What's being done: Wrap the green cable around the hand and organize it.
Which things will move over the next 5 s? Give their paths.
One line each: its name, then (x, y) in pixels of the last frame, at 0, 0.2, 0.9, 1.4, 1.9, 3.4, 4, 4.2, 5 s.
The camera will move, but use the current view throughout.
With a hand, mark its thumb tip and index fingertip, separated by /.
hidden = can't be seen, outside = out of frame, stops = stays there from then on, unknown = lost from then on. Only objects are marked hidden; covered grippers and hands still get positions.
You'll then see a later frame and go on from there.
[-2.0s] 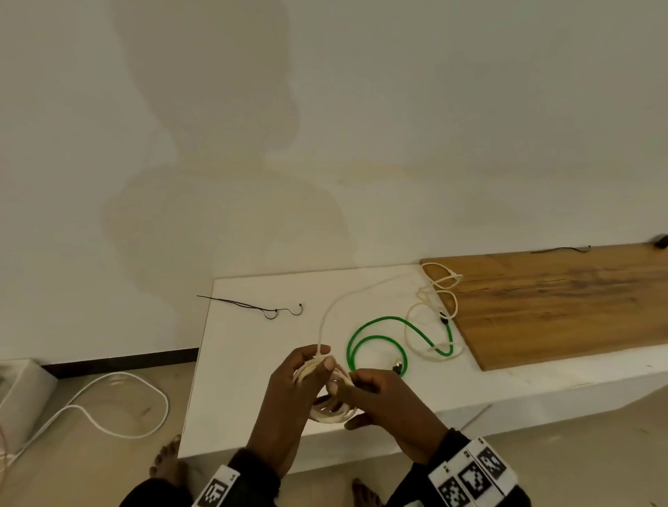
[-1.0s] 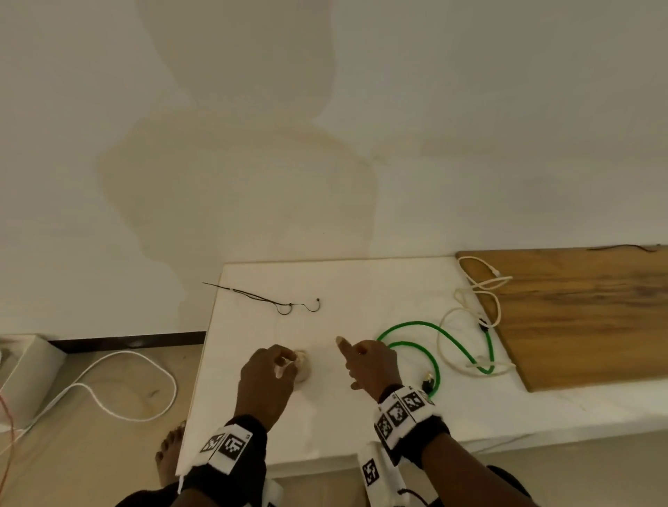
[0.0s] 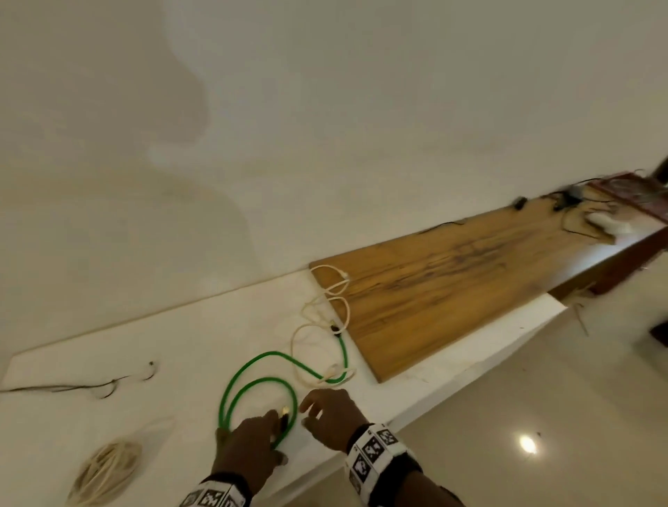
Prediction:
green cable: (271, 389) (274, 381) (260, 417) (301, 461) (259, 455) outside outside outside (172, 449)
left hand: (289, 447)/(285, 425) (296, 425)/(289, 422) (231, 412)/(233, 410) (282, 461)/(294, 419) (212, 439)/(244, 438) (156, 395)/(189, 366) (207, 488)/outside outside (93, 445)/(161, 372)
right hand: (302, 422)/(298, 414) (318, 425)/(316, 407) (269, 413)/(260, 402) (278, 412)/(290, 374) (288, 395)/(273, 404) outside outside outside outside

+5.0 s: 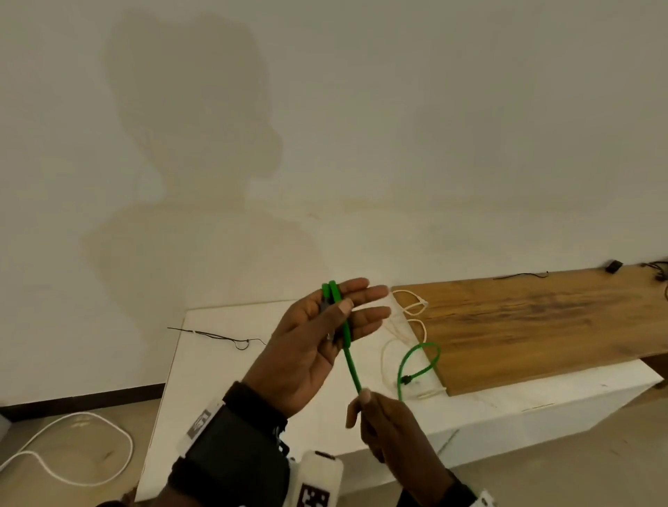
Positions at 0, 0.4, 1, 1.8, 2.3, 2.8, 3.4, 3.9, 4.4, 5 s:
green cable: (347, 340) (353, 381) (396, 369) (371, 382) (334, 342) (342, 366) (380, 402) (387, 399) (342, 376) (364, 389)
left hand: (346, 303)/(369, 283) (360, 349)/(374, 346) (396, 328)/(422, 362) (372, 356)/(391, 420) (333, 291)/(365, 313) (368, 370)/(352, 391) (418, 437)/(384, 446) (427, 423)/(400, 440) (360, 353)/(379, 362) (398, 425)/(392, 417)
right hand: (360, 391)/(349, 430) (367, 440)/(358, 448) (383, 360)/(390, 386) (396, 322)/(394, 321) (343, 433)/(332, 462) (350, 452)/(347, 435) (406, 382)/(408, 368) (405, 357)/(406, 355) (344, 437)/(334, 407) (386, 400)/(348, 397)

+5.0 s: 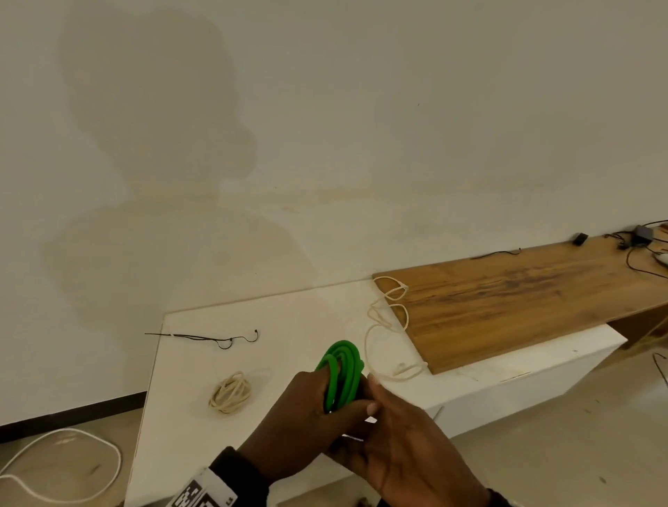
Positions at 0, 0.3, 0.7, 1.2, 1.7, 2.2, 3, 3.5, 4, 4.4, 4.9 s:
green cable: (342, 373) (339, 374) (325, 368) (322, 401) (320, 385) (309, 391) (333, 419) (347, 432) (325, 416) (348, 401) (257, 372)
left hand: (377, 405)/(372, 398) (379, 411)/(352, 410) (343, 361)/(333, 400) (303, 329)/(340, 399) (312, 341)/(343, 384) (302, 338)/(323, 374) (313, 358)/(350, 418) (329, 374)/(350, 413) (300, 342)/(319, 401) (364, 411)/(352, 403) (261, 365)/(263, 371)
right hand: (363, 382)/(327, 383) (357, 393)/(337, 393) (336, 387)/(329, 385) (294, 457)/(311, 371) (308, 454)/(308, 436) (315, 453)/(313, 448) (307, 437)/(300, 392) (324, 405)/(334, 389) (325, 473)/(316, 413) (345, 422)/(337, 415) (261, 393)/(260, 366)

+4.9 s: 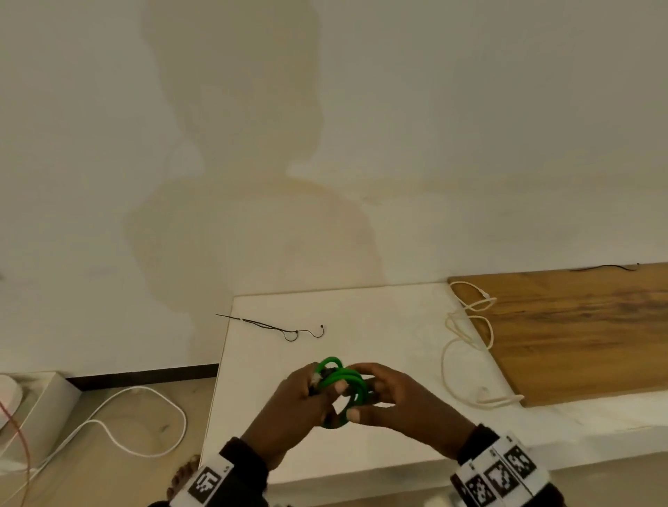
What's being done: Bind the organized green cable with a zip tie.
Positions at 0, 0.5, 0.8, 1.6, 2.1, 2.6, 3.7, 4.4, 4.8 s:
green cable: (340, 388) (298, 377) (292, 365) (350, 356) (408, 402) (399, 405) (361, 387) (353, 382) (348, 383)
black zip tie: (285, 331) (285, 331) (282, 329) (440, 429) (486, 467) (466, 486) (466, 461) (468, 461) (460, 442)
left hand: (347, 381)/(346, 386) (299, 367)/(301, 367) (294, 356)/(296, 353) (351, 348)/(355, 357) (410, 395)/(415, 381) (406, 402)/(406, 402) (366, 381)/(364, 382) (354, 378)/(354, 376) (351, 379)/(351, 376)
right hand: (347, 415)/(343, 380) (311, 332)/(313, 327) (309, 327)/(308, 322) (496, 474)/(505, 489) outside outside outside/(490, 488) outside outside

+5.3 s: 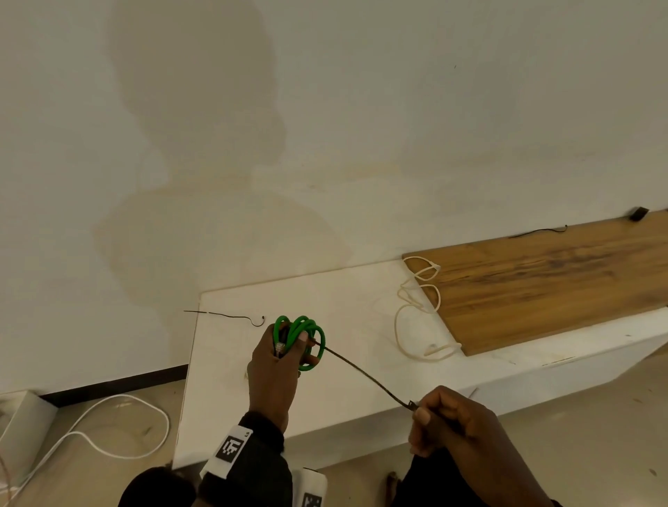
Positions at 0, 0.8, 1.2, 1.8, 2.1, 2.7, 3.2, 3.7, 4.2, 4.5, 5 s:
green cable: (299, 341) (299, 337) (309, 342) (340, 348) (332, 347) (350, 357) (350, 359) (352, 359) (353, 360) (349, 367) (367, 378)
black zip tie: (367, 375) (365, 410) (374, 414) (371, 415) (389, 394) (383, 401) (374, 412) (363, 400) (366, 420) (366, 427) (400, 413)
left hand: (301, 333)/(301, 328) (309, 326)/(302, 331) (316, 329)/(309, 330) (351, 348)/(346, 340) (344, 345)/(333, 346) (364, 356)/(360, 351) (362, 357)/(354, 354) (365, 359)/(356, 361) (369, 369)/(357, 380) (358, 376)/(360, 381) (383, 397)/(373, 384)
right hand: (416, 412)/(418, 430) (418, 447)/(430, 469) (425, 445)/(436, 469) (416, 423)/(421, 446) (434, 428)/(433, 447) (414, 426)/(415, 433) (403, 413)/(426, 412) (384, 406)/(392, 405) (358, 381)/(352, 382) (342, 379)/(337, 384) (379, 363)/(375, 366)

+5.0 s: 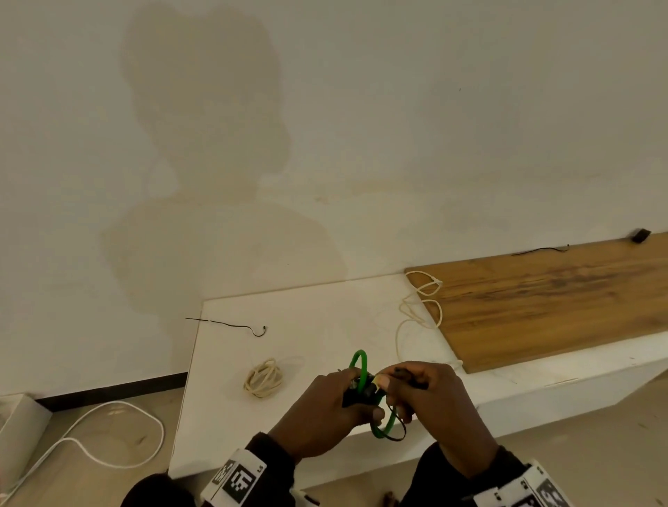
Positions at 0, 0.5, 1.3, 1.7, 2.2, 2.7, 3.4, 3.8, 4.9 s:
green cable: (368, 393) (366, 392) (434, 456) (422, 446) (422, 455) (435, 465) (438, 477) (440, 480) (436, 475)
black zip tie: (401, 431) (398, 397) (420, 389) (458, 417) (458, 489) (438, 438) (437, 444) (437, 446) outside
left hand: (384, 413)/(374, 400) (378, 407)/(373, 388) (452, 494)/(438, 460) (435, 477)/(439, 459) (422, 488)/(420, 475) (432, 491)/(430, 484) (435, 506)/(437, 500) (436, 506)/(424, 506) (422, 506)/(433, 493)
right hand: (380, 379)/(376, 381) (404, 381)/(403, 384) (420, 384)/(410, 386) (468, 408)/(441, 411) (448, 423)/(436, 407) (442, 448)/(441, 440) (449, 449)/(443, 440) (446, 453)/(444, 443) (438, 443)/(416, 434)

